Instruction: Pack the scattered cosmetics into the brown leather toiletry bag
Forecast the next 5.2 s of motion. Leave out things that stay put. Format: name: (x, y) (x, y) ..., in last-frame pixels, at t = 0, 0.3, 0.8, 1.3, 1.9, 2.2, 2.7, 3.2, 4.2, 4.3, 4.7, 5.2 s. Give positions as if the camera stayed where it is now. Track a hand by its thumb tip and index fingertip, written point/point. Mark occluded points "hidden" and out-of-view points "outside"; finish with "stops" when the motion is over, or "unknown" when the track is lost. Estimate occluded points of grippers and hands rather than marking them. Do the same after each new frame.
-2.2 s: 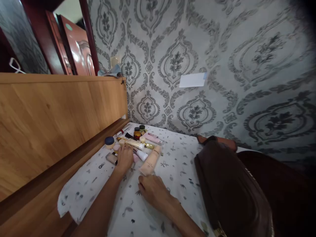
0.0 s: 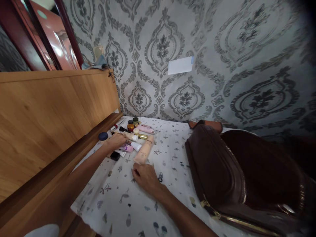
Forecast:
slim beige tube with silver cap: hidden hidden (127, 135) (142, 146) (145, 149) (147, 158) (146, 159) (147, 159) (147, 159) (145, 161) (148, 163) (148, 163)
black tube with silver cap: (123, 130) (123, 130) (123, 130) (123, 130) (123, 130) (123, 130) hidden hidden (128, 128) (130, 129) (143, 144) (146, 146)
left hand: (124, 141)/(127, 142) (122, 139)/(125, 141) (120, 129)/(119, 128) (133, 145)/(133, 141) (135, 145)/(131, 156) (137, 148)/(133, 158) (133, 131)/(132, 131) (134, 132)/(134, 129) (127, 124)/(125, 124) (127, 125)/(125, 123) (139, 141)/(137, 136) (142, 144)/(139, 141)
right hand: (134, 170)/(136, 174) (134, 170)/(136, 174) (139, 158)/(138, 161) (147, 149)/(146, 151) (152, 147)/(149, 154) (153, 147)/(150, 155) (151, 148)/(149, 155) (152, 148)/(149, 156) (152, 148)/(149, 155) (152, 148)/(149, 153) (156, 146)/(152, 152) (161, 147)/(157, 150)

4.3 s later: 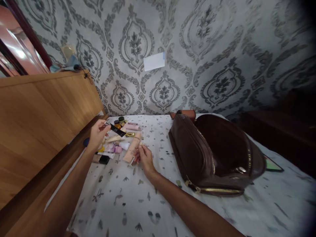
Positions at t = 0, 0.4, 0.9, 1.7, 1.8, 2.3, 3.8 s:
black tube with silver cap: (116, 130) (129, 142) (133, 143) (168, 131) (168, 131) (152, 140) (144, 150)
left hand: (111, 126)/(109, 124) (124, 140)/(122, 135) (126, 142)/(125, 140) (157, 127)/(152, 122) (158, 128)/(153, 122) (141, 137)/(140, 133) (131, 143)/(130, 140)
right hand: (138, 144)/(137, 149) (142, 142)/(140, 148) (146, 141)/(143, 145) (164, 156)/(154, 159) (164, 156)/(154, 159) (165, 154)/(158, 154) (168, 153)/(158, 156)

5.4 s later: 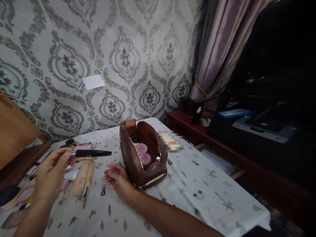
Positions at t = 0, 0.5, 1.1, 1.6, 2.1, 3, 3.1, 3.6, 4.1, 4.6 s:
black tube with silver cap: hidden (126, 131) (141, 127) (144, 132) (145, 133) (147, 134) (148, 133) (150, 136) (147, 136) (146, 136)

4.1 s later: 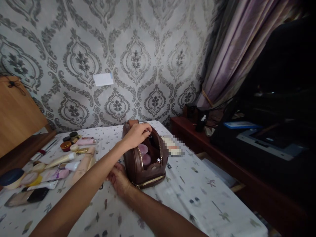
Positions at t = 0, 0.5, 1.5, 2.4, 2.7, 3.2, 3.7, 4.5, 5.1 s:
slim beige tube with silver cap: (92, 162) (92, 162) (92, 162) (92, 162) (92, 162) (92, 162) (92, 162) (91, 173) (90, 167)
left hand: (148, 133)/(152, 134) (148, 135)/(150, 135) (148, 133)/(149, 136) (149, 132)/(152, 133) (139, 126)/(143, 126) (94, 143)/(98, 144) (87, 181)/(86, 175) (85, 183)/(84, 178) (81, 167)/(80, 165)

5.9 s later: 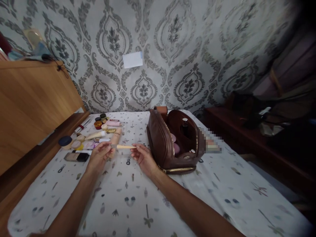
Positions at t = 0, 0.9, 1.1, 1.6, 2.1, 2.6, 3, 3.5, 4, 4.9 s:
slim beige tube with silver cap: (124, 147) (137, 135) (148, 132) (169, 126) (192, 127) (189, 130) (189, 129) (189, 127) (189, 128) (185, 125)
left hand: (112, 146)/(110, 143) (120, 130)/(117, 125) (130, 126)/(126, 121) (153, 118)/(151, 114) (185, 120)/(190, 118) (190, 128)/(194, 129) (188, 129)/(194, 130) (188, 129)/(198, 128) (188, 128)/(196, 128) (183, 127)/(192, 127)
right hand: (136, 146)/(133, 145) (143, 140)/(134, 146) (143, 141)/(134, 146) (143, 141)/(134, 146) (141, 142)/(134, 147) (140, 143)/(137, 146) stops

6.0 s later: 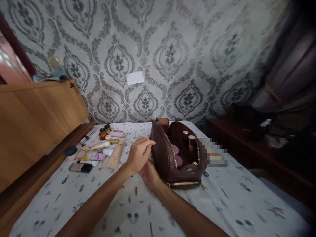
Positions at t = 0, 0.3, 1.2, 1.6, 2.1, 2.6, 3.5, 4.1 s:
slim white tube: (90, 163) (90, 163) (90, 163) (90, 163) (90, 163) (104, 158) (123, 158) (123, 156)
left hand: (150, 144)/(157, 146) (131, 148)/(136, 148) (126, 156)/(131, 157) (114, 150)/(119, 149) (88, 166)/(94, 163) (106, 151)/(108, 150) (118, 148)/(119, 154) (118, 151)/(118, 148)
right hand: (141, 155)/(139, 158) (141, 153)/(135, 157) (140, 154)/(135, 157) (140, 154)/(135, 157) (139, 154)/(135, 157) (138, 156)/(134, 158) (130, 163)/(130, 162) (132, 162)/(132, 160)

